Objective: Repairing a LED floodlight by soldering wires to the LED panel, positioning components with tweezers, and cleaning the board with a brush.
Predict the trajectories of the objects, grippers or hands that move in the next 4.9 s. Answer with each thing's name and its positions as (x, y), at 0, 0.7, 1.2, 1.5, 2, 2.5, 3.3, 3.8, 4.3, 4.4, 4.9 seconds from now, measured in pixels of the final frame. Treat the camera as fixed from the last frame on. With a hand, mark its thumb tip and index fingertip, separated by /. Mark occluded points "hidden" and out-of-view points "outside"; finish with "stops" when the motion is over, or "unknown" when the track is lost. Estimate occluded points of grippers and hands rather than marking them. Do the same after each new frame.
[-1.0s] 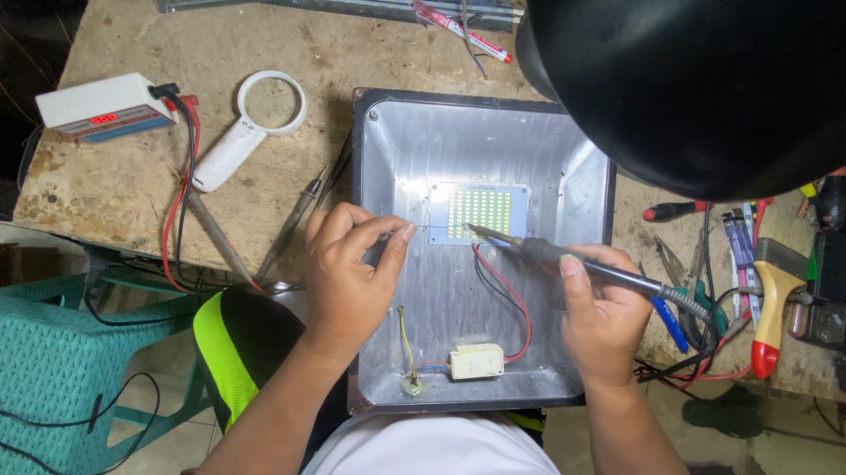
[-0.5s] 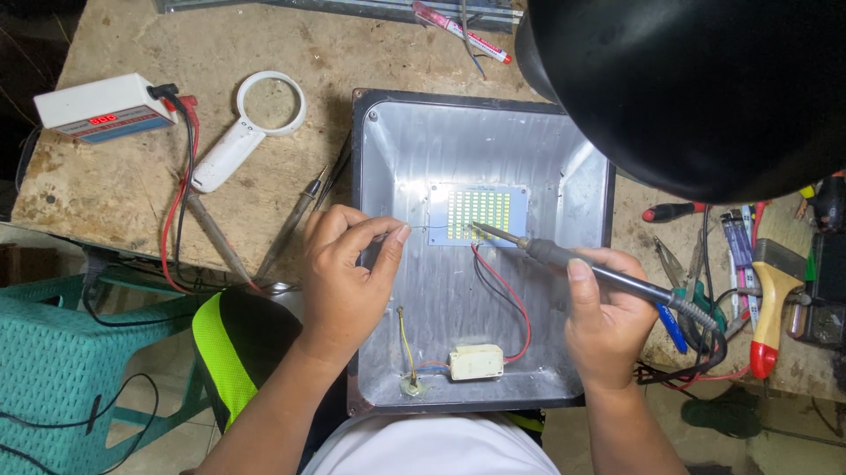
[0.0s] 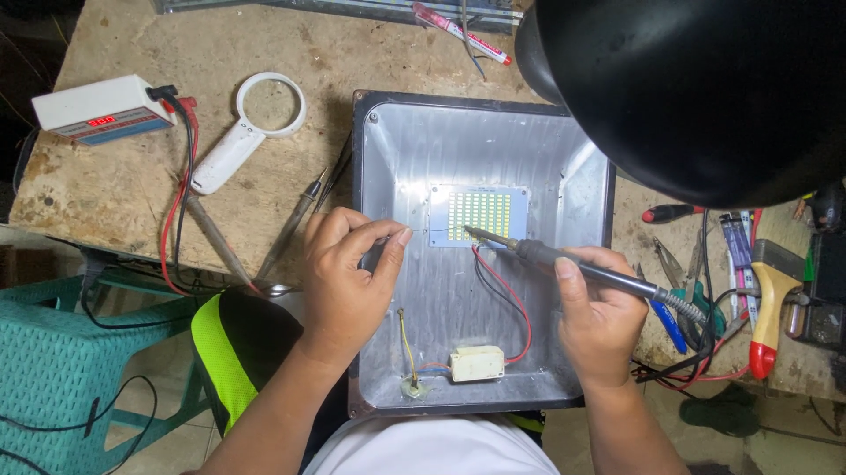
black soldering iron: (553, 259) (543, 256) (549, 257) (548, 257) (544, 257) (555, 258) (556, 258) (601, 265) outside outside outside
thin solder wire: (430, 230) (430, 230) (430, 231) (432, 233) (434, 234) (437, 234) (440, 234) (395, 223) hidden hidden hidden
left hand: (405, 231)/(402, 230) (406, 230)/(401, 231) (407, 231)/(401, 232) (408, 233)/(403, 234) (409, 234)/(404, 234) (416, 235)/(410, 235) (419, 237)/(413, 235) (377, 230)/(373, 222) (248, 199)/(211, 166) (245, 178)/(197, 141) (253, 144)/(216, 144)
right hand: (566, 258)/(567, 254) (567, 259)/(568, 255) (574, 260)/(574, 254) (568, 258)/(570, 256) (571, 258)/(569, 255) (575, 262)/(576, 258) (575, 260)/(573, 257) (608, 268)/(608, 259) outside outside outside

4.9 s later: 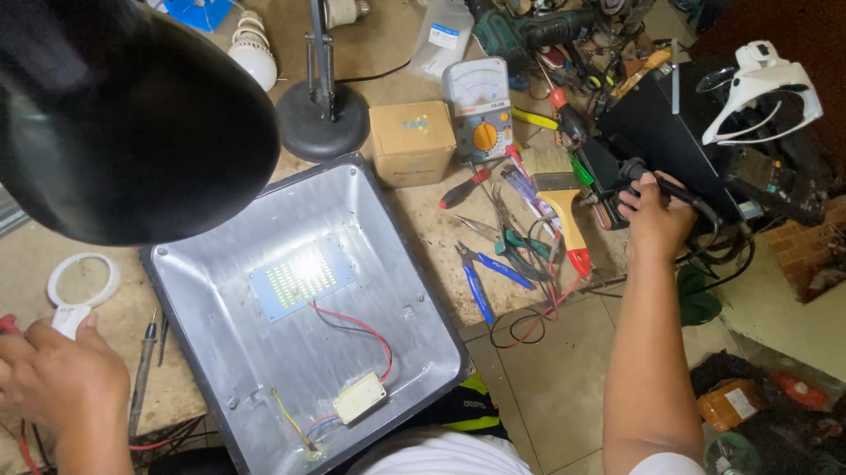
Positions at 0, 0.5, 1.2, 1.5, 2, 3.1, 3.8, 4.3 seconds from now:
black soldering iron: (650, 181) hidden hidden hidden hidden hidden (697, 214) hidden
white magnifying glass: (71, 311) (181, 338) (265, 334) (262, 334) (263, 335) (82, 309) (104, 304) (104, 304)
left hand: (89, 321)/(47, 341) (189, 359)/(156, 335) (261, 353)/(235, 326) (257, 355)/(229, 329) (258, 356)/(228, 329) (85, 326)/(56, 336) outside outside
right hand: (649, 181)/(645, 175) (578, 229)/(587, 221) (359, 295)/(361, 275) (360, 295)/(362, 275) (361, 294)/(362, 275) (394, 269)/(396, 243) (340, 341)/(336, 321) (325, 359)/(319, 336)

